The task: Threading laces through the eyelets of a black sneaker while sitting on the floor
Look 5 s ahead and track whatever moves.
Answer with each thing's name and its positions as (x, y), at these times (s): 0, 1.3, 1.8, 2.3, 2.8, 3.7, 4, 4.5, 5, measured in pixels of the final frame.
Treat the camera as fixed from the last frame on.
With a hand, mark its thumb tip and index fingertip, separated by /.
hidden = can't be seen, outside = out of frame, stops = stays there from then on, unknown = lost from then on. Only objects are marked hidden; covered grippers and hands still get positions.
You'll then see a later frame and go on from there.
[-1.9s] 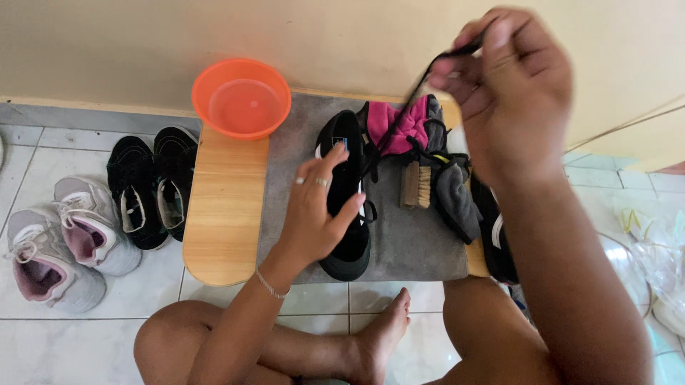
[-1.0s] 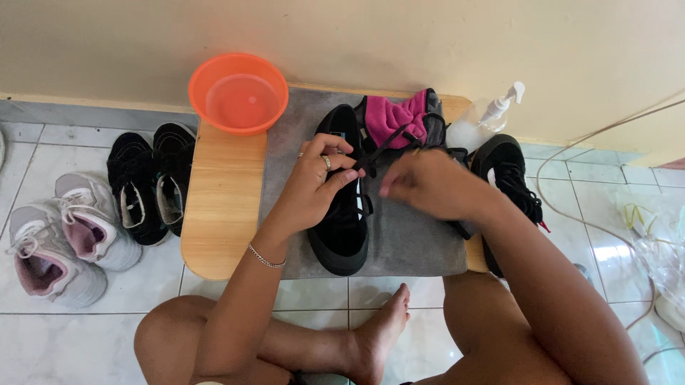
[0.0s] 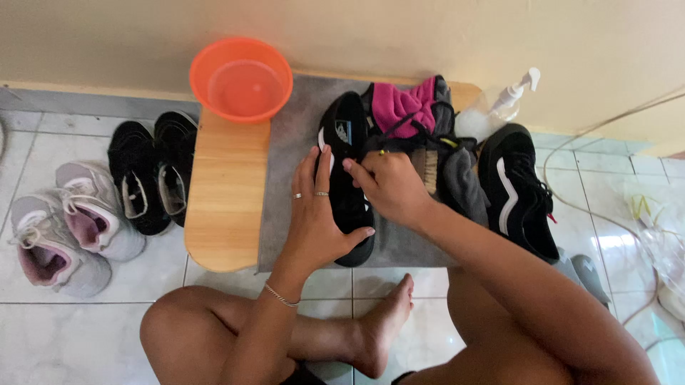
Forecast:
black shoelace: (364, 158) (366, 112) (375, 122) (371, 113) (361, 162) (351, 174) stops
left hand: (372, 229)/(327, 144) (345, 188)/(325, 153) (367, 134)/(386, 135) (368, 128)/(364, 134) (276, 122)/(292, 121) (136, 127)/(158, 128) (48, 127)/(91, 117) (14, 146)/(27, 132) (9, 150)/(17, 153)
right hand: (347, 162)/(360, 184) (378, 58)/(365, 84) (393, 78)/(382, 83) (370, 120)/(375, 86) (440, 96)/(435, 88) (515, 79)/(504, 83) (565, 71)/(544, 74) (591, 66)/(581, 60) (615, 65)/(608, 67)

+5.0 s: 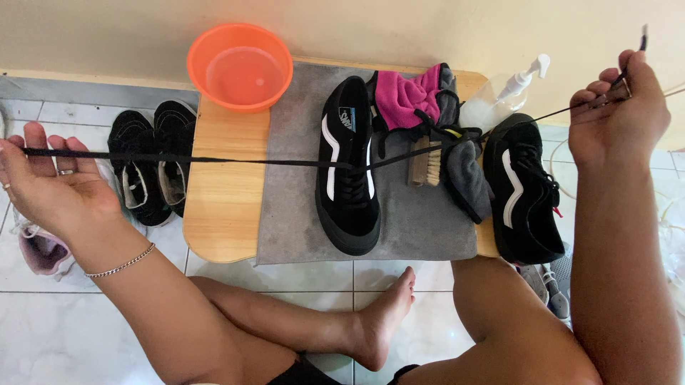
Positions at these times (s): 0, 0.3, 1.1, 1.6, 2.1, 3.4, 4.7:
black shoelace: (351, 167) (352, 166) (350, 168) (351, 171) (354, 183) (351, 178) (353, 168)
left hand: (5, 141)/(13, 144) (8, 142)/(6, 155) (126, 130)/(130, 126) (326, 168)/(332, 172) (331, 171)/(330, 180) (336, 171)/(330, 177) (343, 173)/(358, 153)
right hand: (632, 54)/(624, 56) (609, 61)/(612, 51) (467, 109)/(460, 116) (380, 161)/(377, 166) (381, 162)/(381, 165) (367, 169)/(371, 167) (373, 162)/(373, 154)

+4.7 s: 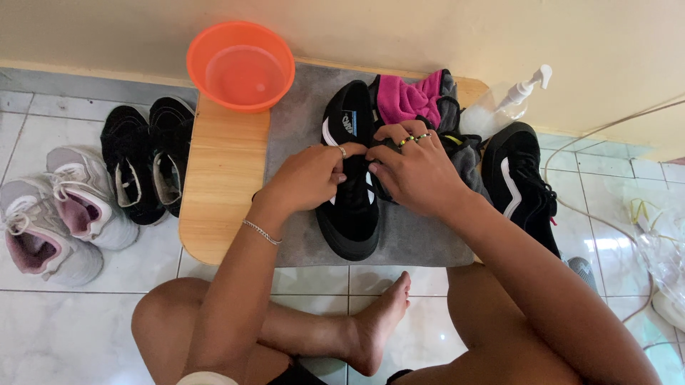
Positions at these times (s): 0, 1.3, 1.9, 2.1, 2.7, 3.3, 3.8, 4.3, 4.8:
left hand: (344, 176)/(359, 157) (337, 173)/(337, 157) (336, 173)/(336, 157) (336, 173)/(334, 157) (342, 181)/(338, 156) (363, 216)/(341, 147) (361, 213)/(337, 149) stops
right hand: (374, 166)/(374, 158) (361, 166)/(369, 164) (352, 139)/(360, 142) (347, 160)/(352, 159) (347, 168)/(352, 168) (350, 145)/(351, 149) (346, 164)/(345, 158) (350, 160)/(348, 156) (358, 161)/(363, 158)

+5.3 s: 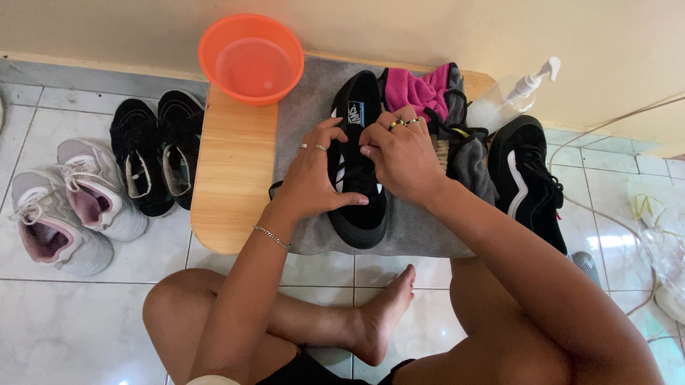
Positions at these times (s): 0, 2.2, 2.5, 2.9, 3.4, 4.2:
black shoelace: (358, 163) hidden (403, 87) (382, 118) (372, 130) (357, 150)
left hand: (369, 205)/(346, 141) (398, 147)/(414, 127) (383, 130)/(390, 135) (374, 113)/(383, 123) (364, 134)/(367, 127) (276, 111)/(289, 119)

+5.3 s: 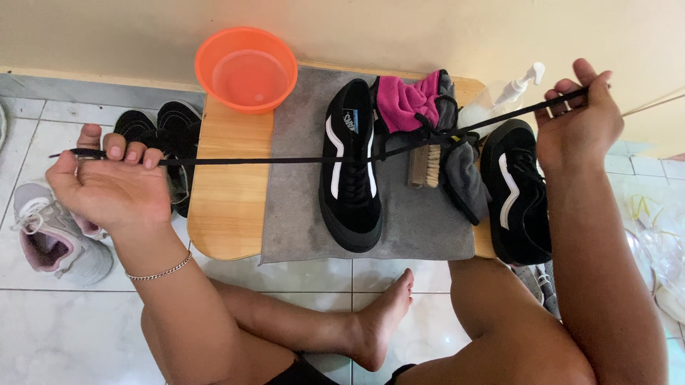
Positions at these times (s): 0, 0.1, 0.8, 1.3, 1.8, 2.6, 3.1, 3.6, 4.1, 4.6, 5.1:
left hand: (68, 155)/(96, 134) (76, 147)/(94, 133) (57, 129)/(74, 97) (38, 105)/(57, 82) (37, 124)/(39, 107) (158, 120)/(168, 118) (334, 164)/(338, 170) (337, 170)/(335, 179) (327, 181)/(320, 189) (339, 160)/(340, 161) (336, 161)/(335, 161)
right hand: (607, 73)/(577, 64) (615, 71)/(585, 59) (632, 56)/(602, 47) (659, 57)/(633, 46) (647, 56)/(626, 47) (488, 106)/(472, 111) (382, 165)/(377, 168) (380, 171)/(378, 175) (383, 178)/(382, 183) (380, 159)/(379, 153) (380, 157)/(379, 156)

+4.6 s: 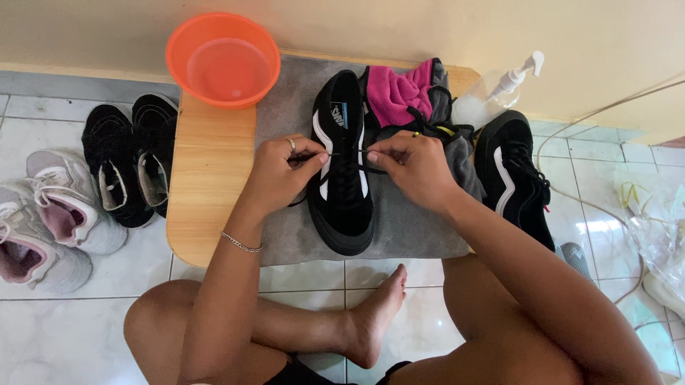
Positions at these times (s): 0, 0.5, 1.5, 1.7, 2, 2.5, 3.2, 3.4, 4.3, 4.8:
right hand: (371, 156)/(370, 150) (371, 153)/(370, 152) (365, 151)/(365, 135) (365, 145)/(351, 126) (366, 146)/(363, 142) (367, 154)/(360, 147) (356, 151)/(341, 139) (356, 154)/(341, 140) (344, 151)/(346, 151) (342, 150)/(342, 150)

